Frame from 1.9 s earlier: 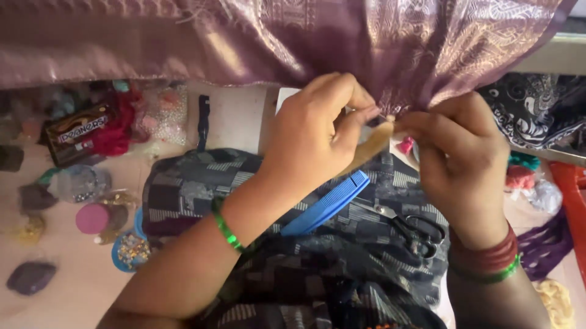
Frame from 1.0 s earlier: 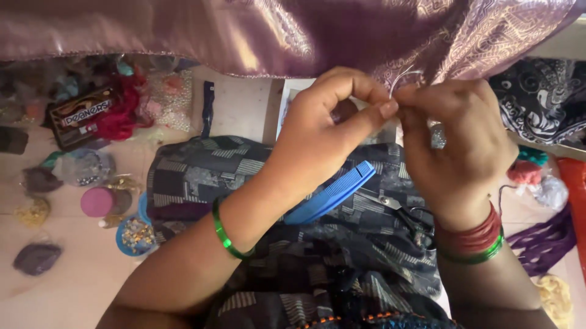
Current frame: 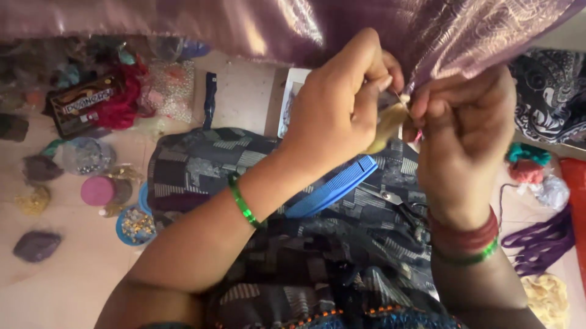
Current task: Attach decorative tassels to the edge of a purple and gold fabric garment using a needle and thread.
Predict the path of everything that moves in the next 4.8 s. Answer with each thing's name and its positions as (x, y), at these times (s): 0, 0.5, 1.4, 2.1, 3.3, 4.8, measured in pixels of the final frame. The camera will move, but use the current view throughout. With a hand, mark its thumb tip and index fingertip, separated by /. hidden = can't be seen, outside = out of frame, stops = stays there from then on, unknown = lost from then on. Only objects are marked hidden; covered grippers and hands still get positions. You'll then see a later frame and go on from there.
purple and gold fabric garment: (339, 26) (333, 9) stops
black-handled scissors: (403, 210) (403, 209) (403, 208) (473, 211) (488, 142) (387, 232)
bundle of yellow thread: (388, 126) (377, 97) (373, 85) (364, 100) (362, 104) (343, 158)
left hand: (378, 78)/(372, 85) (386, 120)/(385, 114) (373, 95)/(365, 89) (374, 80)/(363, 90) (372, 88)/(382, 88) (347, 132)/(366, 141)
right hand: (438, 104)/(456, 97) (376, 173)/(376, 169) (428, 240)/(425, 220) (478, 258)/(485, 243) (475, 190)/(509, 160) (358, 166)/(341, 170)

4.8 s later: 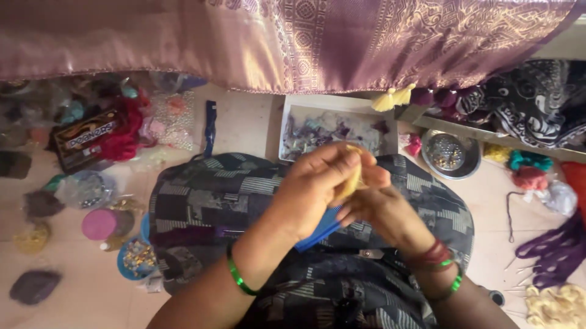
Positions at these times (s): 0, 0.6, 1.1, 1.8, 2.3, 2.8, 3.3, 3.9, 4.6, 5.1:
purple and gold fabric garment: (334, 44) (334, 44) (334, 44) (334, 44) (328, 56) (342, 36) (365, 38) (365, 38) (356, 53) (353, 58)
bundle of yellow thread: (348, 181) (439, 128) (415, 179) (491, 182) (503, 206) (387, 183) (362, 156) (357, 160) (355, 162) hidden
left hand: (350, 155)/(369, 163) (347, 167)/(338, 161) (377, 207)/(374, 205) (371, 184)/(355, 185) (389, 74)/(412, 107) (391, 101)/(395, 114) (374, 122)/(378, 130) (380, 126)/(384, 133) (381, 113)/(388, 144) (398, 121)/(405, 117)
right hand: (362, 184)/(345, 189) (431, 129)/(450, 116) (504, 143)/(500, 144) outside/(574, 183) outside/(572, 191) (418, 176)/(416, 170) (388, 135)/(379, 135) (395, 135)/(385, 137) (386, 130)/(379, 131) (429, 114)/(444, 109)

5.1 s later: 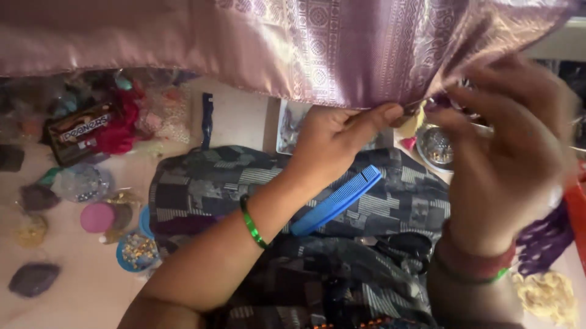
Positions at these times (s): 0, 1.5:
left hand: (391, 114)/(398, 111) (374, 122)/(375, 116)
right hand: (420, 107)/(435, 102) outside/(579, 23)

